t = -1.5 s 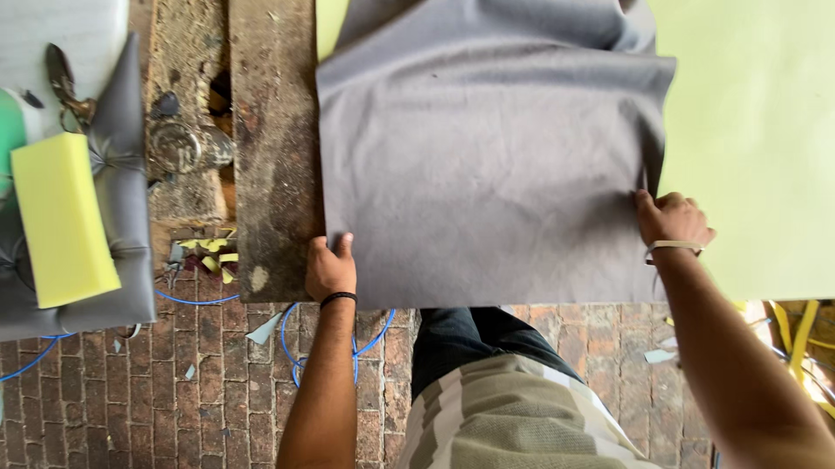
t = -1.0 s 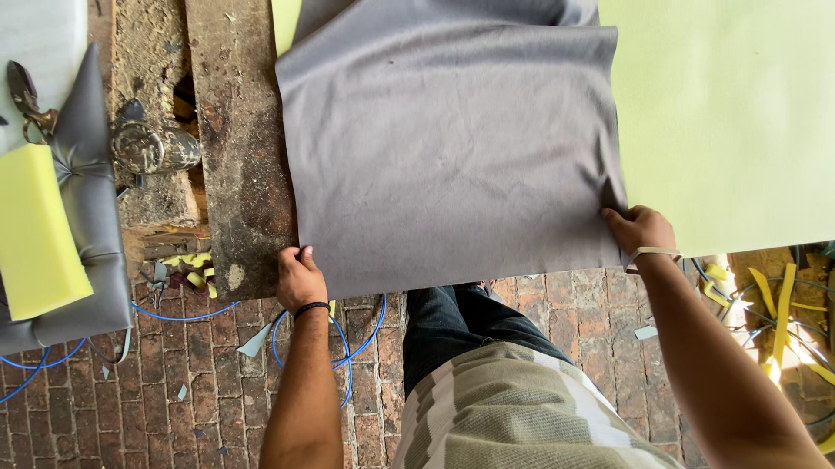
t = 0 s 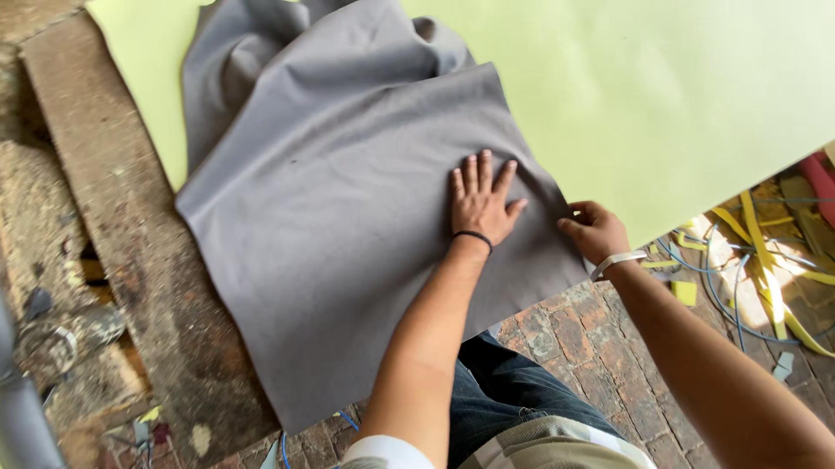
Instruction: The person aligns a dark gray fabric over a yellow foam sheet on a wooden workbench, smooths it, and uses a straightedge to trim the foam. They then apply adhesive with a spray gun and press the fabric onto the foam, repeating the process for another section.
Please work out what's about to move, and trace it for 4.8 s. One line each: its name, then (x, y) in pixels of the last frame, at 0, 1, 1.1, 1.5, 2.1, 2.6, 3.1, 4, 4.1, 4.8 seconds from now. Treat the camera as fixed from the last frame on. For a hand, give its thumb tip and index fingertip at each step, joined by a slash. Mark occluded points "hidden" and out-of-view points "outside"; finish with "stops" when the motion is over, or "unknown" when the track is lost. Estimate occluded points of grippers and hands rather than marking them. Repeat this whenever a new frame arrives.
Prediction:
dark gray fabric: (365, 195) (373, 193) (363, 181) (364, 187) (333, 176) (306, 129) (317, 112) (298, 125) (301, 126) (337, 160)
left hand: (522, 202)/(507, 161) (315, 300)/(272, 283) (298, 284)/(256, 267) (254, 225)/(227, 211) (221, 96)/(206, 98) (101, 77)/(88, 77) (105, 78)/(89, 79) (168, 63)/(132, 39) (167, 59)/(131, 38) (340, 194)/(311, 157)
right hand: (563, 225)/(573, 210) (382, 271)/(375, 226) (365, 255)/(356, 209) (339, 224)/(333, 185) (349, 100)/(337, 63) outside outside (313, 58)/(313, 14) outside (403, 178)/(440, 145)

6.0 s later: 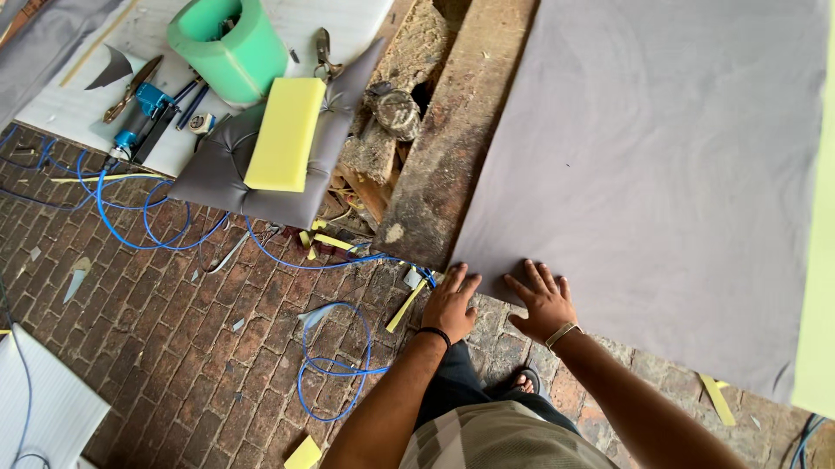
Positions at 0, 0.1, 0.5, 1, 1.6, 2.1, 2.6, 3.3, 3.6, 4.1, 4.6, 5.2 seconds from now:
dark gray fabric: (665, 169) (653, 170) (649, 183) (659, 172) (637, 66) (629, 176) (567, 153) (603, 76) (579, 134) (578, 159) (552, 142) (552, 142)
large yellow foam sheet: (822, 287) (822, 287) (822, 287) outside outside outside outside outside outside outside outside outside
left hand: (474, 308)/(477, 275) (468, 299)/(474, 278) (449, 274)/(453, 272) (438, 253)/(445, 251) (501, 250)/(504, 248) (544, 281)/(569, 295) (641, 307)/(653, 335) (792, 209)/(795, 232) (657, 301)/(662, 318) (629, 344)/(633, 363) (646, 306)/(638, 283) (741, 130)/(738, 94)
right hand: (510, 318)/(507, 275) (500, 319)/(492, 272) (472, 314)/(461, 256) (483, 262)/(479, 242) (638, 155)/(653, 133) (538, 280)/(557, 252) (814, 421)/(801, 425) outside outside outside outside (804, 144)/(821, 127)

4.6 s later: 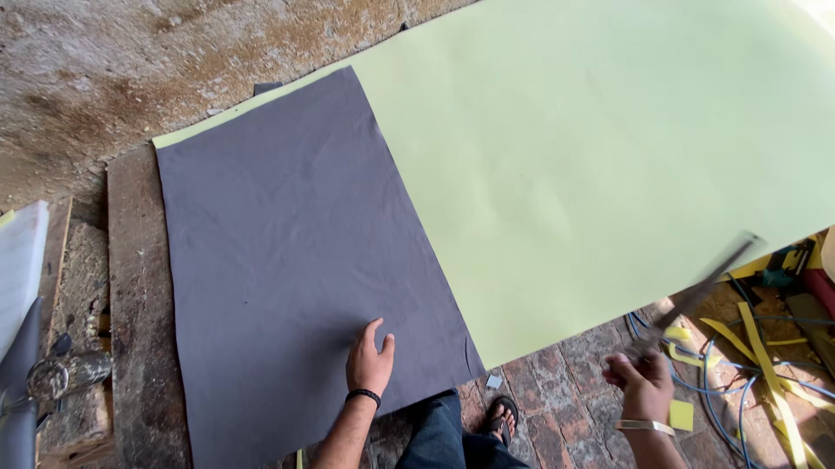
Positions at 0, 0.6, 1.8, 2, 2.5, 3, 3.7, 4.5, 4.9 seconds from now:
large yellow foam sheet: (561, 169) (561, 169) (561, 169) (561, 169) (561, 169) (561, 169) (570, 159) (680, 156) (748, 151)
steel ruler: (698, 293) (368, 105) (382, 136) (396, 164) (430, 245) (485, 369) (656, 225) outside (832, 161)
left hand: (391, 333)/(379, 318) (365, 165)/(347, 145) (373, 147)/(357, 127) (384, 163)/(372, 138) (437, 304)/(421, 270) (456, 367)/(436, 331) (531, 343)/(513, 292) (604, 322)/(619, 309) (640, 346)/(636, 320)
right hand: (619, 354)/(624, 350) (393, 152)/(395, 135) (402, 179)/(400, 162) (417, 214)/(415, 193) (457, 303)/(453, 279) (517, 448)/(514, 420) (625, 286)/(628, 287) outside outside/(831, 233)

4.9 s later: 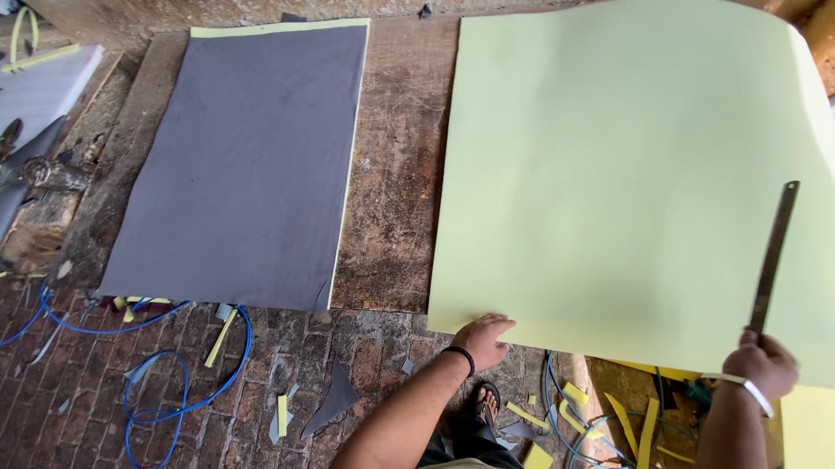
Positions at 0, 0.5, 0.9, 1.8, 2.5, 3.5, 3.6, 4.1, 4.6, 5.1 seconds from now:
dark gray fabric: (248, 163) (250, 159) (255, 152) (223, 127) (249, 90) (306, 144) (301, 152) stops
large yellow foam sheet: (626, 182) (576, 179) stops
cut yellow foam panel: (280, 27) (219, 29) (167, 12) outside (230, 144) (391, 92) (407, 101) hidden hidden hidden
steel ruler: (775, 258) (452, 210) (383, 145) (363, 4) (386, 123) (364, 174) (373, 163) (427, 82) (428, 73) (430, 129)
left hand: (500, 341)/(512, 321) (313, 287)/(315, 293) (299, 271)/(312, 286) (141, 200)/(144, 193) (141, 98)/(157, 101) (293, 151)/(284, 129) (315, 145)/(310, 122) (421, 94)/(423, 73) (429, 84)/(430, 67) (430, 90)/(430, 69)
right hand: (748, 333)/(746, 333) (448, 267)/(446, 258) (378, 199)/(377, 201) (344, 72)/(350, 73) (363, 126)/(362, 128) (348, 217)/(357, 212) (361, 196)/(369, 193) (419, 119)/(430, 108) (428, 110)/(434, 96) (425, 171)/(432, 157)

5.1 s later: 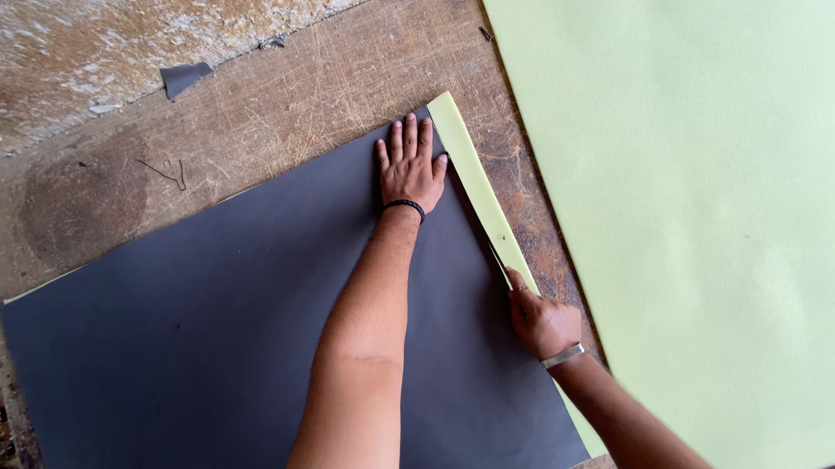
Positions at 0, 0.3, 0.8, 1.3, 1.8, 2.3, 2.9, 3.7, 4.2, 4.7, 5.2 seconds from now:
dark gray fabric: (280, 319) (280, 319) (280, 319) (280, 319) (280, 319) (293, 337) (351, 372) (395, 320) (405, 316) (447, 321) (480, 285)
narrow yellow foam strip: (509, 254) (509, 254) (509, 254) (509, 254) (575, 290) outside outside hidden hidden hidden hidden
steel ruler: (479, 224) (497, 261) outside outside (659, 391) outside (620, 429) (438, 359) (395, 451) (395, 451) hidden
left hand: (446, 161)/(426, 123) (506, 327)/(487, 281) (548, 405)/(528, 355) (558, 426)/(542, 373) (568, 445)/(551, 396) (569, 415)/(557, 392) outside/(603, 442) outside outside (490, 461)/(483, 439) (355, 460)/(349, 445)
right hand: (514, 300)/(511, 272) (519, 312)/(516, 283) (593, 462)/(591, 437) outside/(634, 459) (628, 365)/(632, 366) outside (608, 378)/(602, 363) (481, 362)/(481, 334) (400, 437)/(385, 408) (468, 373)/(473, 353) (480, 371)/(480, 352)

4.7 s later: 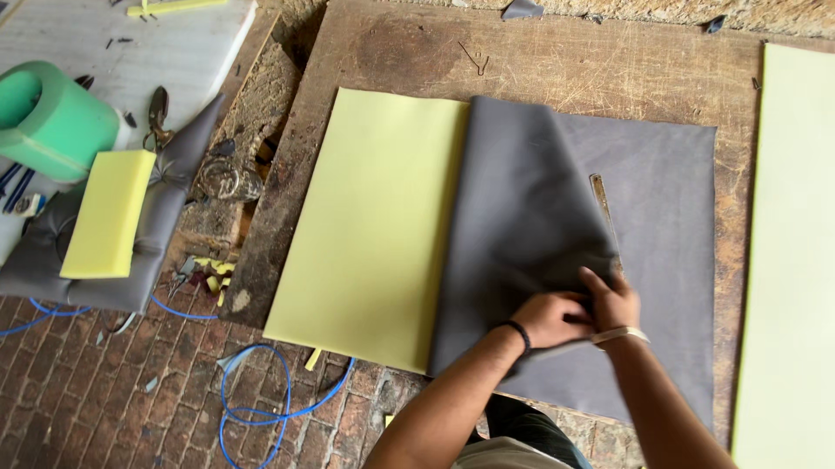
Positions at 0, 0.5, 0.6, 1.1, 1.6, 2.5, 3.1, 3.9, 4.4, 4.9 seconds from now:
dark gray fabric: (574, 248) (607, 239) stops
metal spray gun: (227, 180) (227, 180) (227, 180) (246, 195) (160, 164) (393, 144) (573, 127) (472, 95) (374, 260) (503, 304)
blue air hose: (280, 414) (280, 414) (280, 414) (280, 414) (280, 414) (373, 337) (548, 384) (459, 385) (455, 441) (534, 439)
left hand: (587, 330)/(585, 317) (454, 293)/(452, 283) (412, 286)/(405, 273) (295, 212)/(240, 205) (228, 192)/(192, 160) (382, 351)/(368, 377) (524, 386)/(505, 417) (450, 400)/(444, 410) (443, 449)/(424, 442) (497, 439)/(479, 423)
right hand: (589, 276)/(594, 271) (594, 285)/(606, 267) (533, 280)/(534, 265) (385, 260)/(382, 252) (315, 272)/(320, 244) (399, 181)/(406, 170) (554, 165)/(555, 161) (461, 141)/(467, 138) (401, 282)/(392, 260) (530, 318)/(515, 297)

